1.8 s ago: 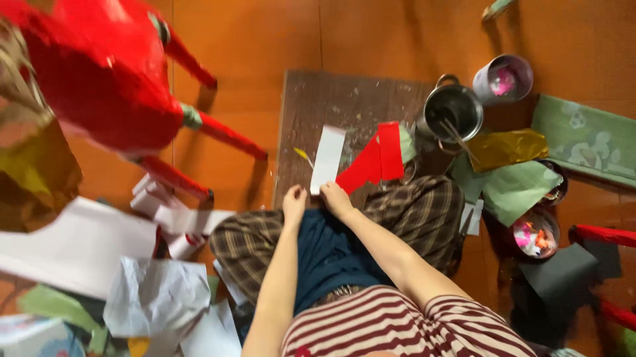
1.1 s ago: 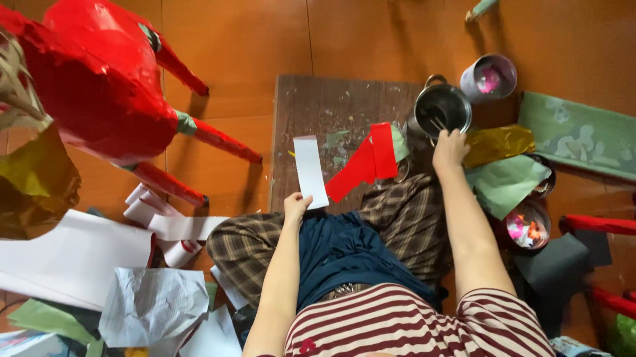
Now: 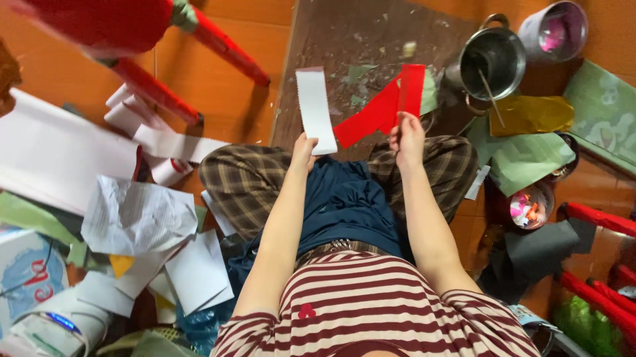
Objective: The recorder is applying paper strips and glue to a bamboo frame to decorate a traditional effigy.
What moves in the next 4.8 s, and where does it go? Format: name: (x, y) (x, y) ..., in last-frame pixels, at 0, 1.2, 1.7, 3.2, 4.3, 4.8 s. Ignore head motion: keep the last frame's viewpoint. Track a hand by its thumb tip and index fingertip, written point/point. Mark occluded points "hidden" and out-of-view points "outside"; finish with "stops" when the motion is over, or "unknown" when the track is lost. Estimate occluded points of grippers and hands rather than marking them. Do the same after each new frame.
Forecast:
white-backed paper strip with zigzag edge: (316, 110) (320, 117) (313, 114) (338, 132) outside hidden
wooden glue brush: (405, 91) (343, 163) (325, 91) (503, 111) stops
red paper and bamboo horse effigy: (94, 22) (94, 22) (94, 22) (94, 22) outside outside
left hand: (317, 139)/(318, 128) (315, 138)/(318, 138) (312, 141)/(318, 140) (322, 145)/(328, 121) outside outside
right hand: (409, 115)/(402, 112) (362, 187)/(357, 179) (337, 126)/(330, 106) (373, 88)/(338, 114) outside unknown

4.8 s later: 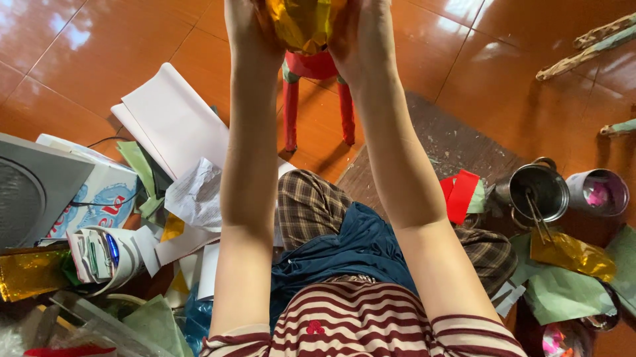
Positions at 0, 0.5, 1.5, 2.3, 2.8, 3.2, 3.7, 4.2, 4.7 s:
white-backed paper strip with zigzag edge: hidden hidden (376, 34) (389, 33) (357, 69) (354, 98) hidden hidden hidden
red paper and bamboo horse effigy: (311, 45) (310, 44) (313, 49) (320, 50) (310, 56) (309, 69) (308, 78) (310, 78) (319, 73)

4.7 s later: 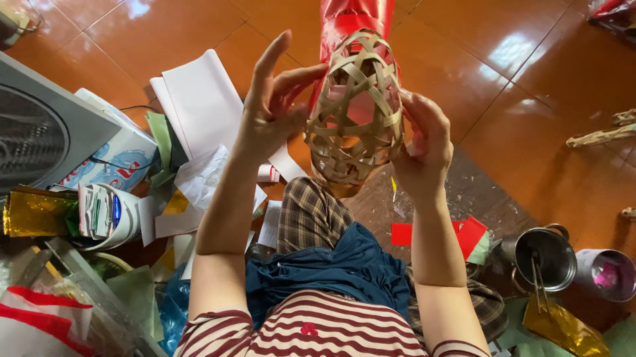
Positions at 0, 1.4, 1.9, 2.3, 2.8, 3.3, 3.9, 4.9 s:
red paper and bamboo horse effigy: (355, 89) (348, 83) (351, 88) (352, 96) (364, 71) stops
left hand: (304, 101)/(277, 36) (322, 138)/(307, 110) (316, 135)/(309, 109) (322, 144)/(312, 111) (380, 201)/(384, 191) (264, 148)/(262, 153) (258, 158)/(258, 158) (265, 146)/(257, 144)

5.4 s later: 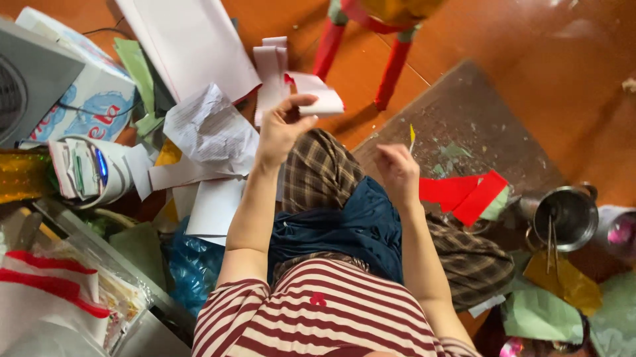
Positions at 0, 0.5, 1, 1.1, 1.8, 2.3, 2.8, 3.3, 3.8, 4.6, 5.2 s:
long white-backed red paper strip: (313, 96) (399, 161) (406, 167) (402, 167) (398, 151) (380, 150) (392, 171) (421, 168) (407, 169) (404, 169) (391, 171)
black-handled pinking shears: (573, 307) (573, 307) (573, 307) (573, 307) (573, 307) (573, 307) (469, 307) (539, 302) (508, 241) (498, 227) (440, 214)
left hand: (313, 117)/(311, 97) (390, 155)/(398, 132) (404, 148)/(407, 136) (403, 151)/(404, 140) (416, 136)/(409, 120) (373, 86)/(387, 87) (397, 125)/(408, 122) (419, 160)/(423, 143) (415, 161)/(427, 134) (406, 170)/(433, 155) (397, 171)/(418, 160)
right hand: (377, 159)/(379, 152) (428, 158)/(434, 157) (433, 161)/(435, 164) (432, 158)/(434, 159) (393, 156)/(399, 148) (404, 203)/(404, 194) (415, 300)/(425, 306) (463, 293)/(498, 301) (398, 263)/(404, 218) (436, 258)/(396, 209) (402, 235)/(382, 201)

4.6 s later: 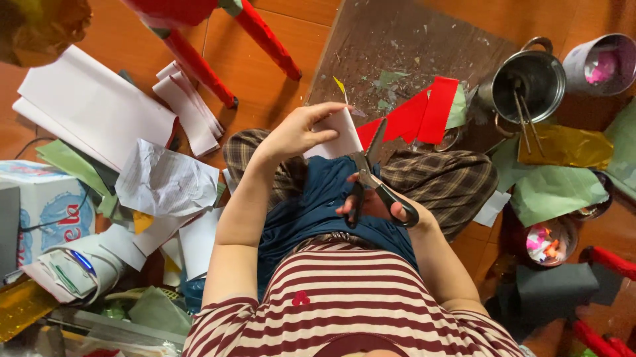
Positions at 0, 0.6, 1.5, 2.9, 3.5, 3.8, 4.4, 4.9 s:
long white-backed red paper strip: (336, 136) (329, 143) (361, 146) (317, 149) (304, 139) (303, 138) (300, 123) (331, 121)
black-handled pinking shears: (369, 178) (347, 180) (373, 146) (302, 210) (342, 173) (354, 166) (368, 167) (376, 167)
left hand: (335, 137)/(351, 108) (333, 140)/(346, 119) (342, 133)/(348, 132) (295, 126)/(338, 122) (294, 112)/(317, 116) (295, 110)/(319, 116) (308, 103)/(314, 113) (332, 122)/(330, 129)
right hand: (393, 210)/(345, 179) (358, 202)/(334, 176) (369, 139)/(387, 105) (331, 200)/(316, 181) (339, 214)/(331, 173) (357, 204)/(345, 162) (375, 207)/(349, 165) (372, 202)/(352, 162)

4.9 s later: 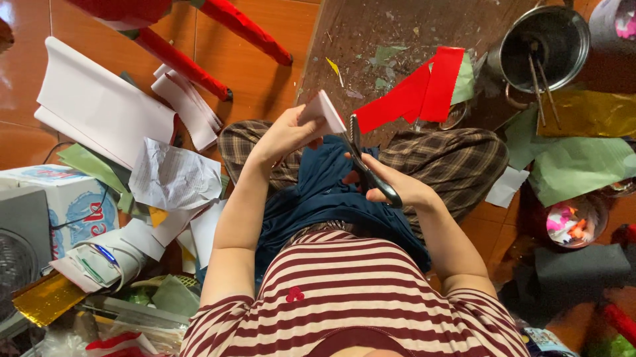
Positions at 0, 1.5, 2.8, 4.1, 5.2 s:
wooden glue brush: (549, 93) (549, 93) (549, 93) (567, 87) (383, 81)
long white-backed red paper strip: (323, 116) (350, 99) (397, 77) (361, 94) (360, 87)
white-backed red paper strip piece: hidden hidden (453, 100) (404, 87) (404, 87)
left hand: (323, 118)/(323, 124) (357, 92)/(369, 96) (376, 96)/(374, 92) (360, 111)/(362, 114) (356, 108)/(357, 107)
right hand: (364, 200)/(347, 157) (478, 223)/(477, 232) (498, 58)/(487, 56) (555, 106)/(557, 103) (406, 105)/(400, 91)

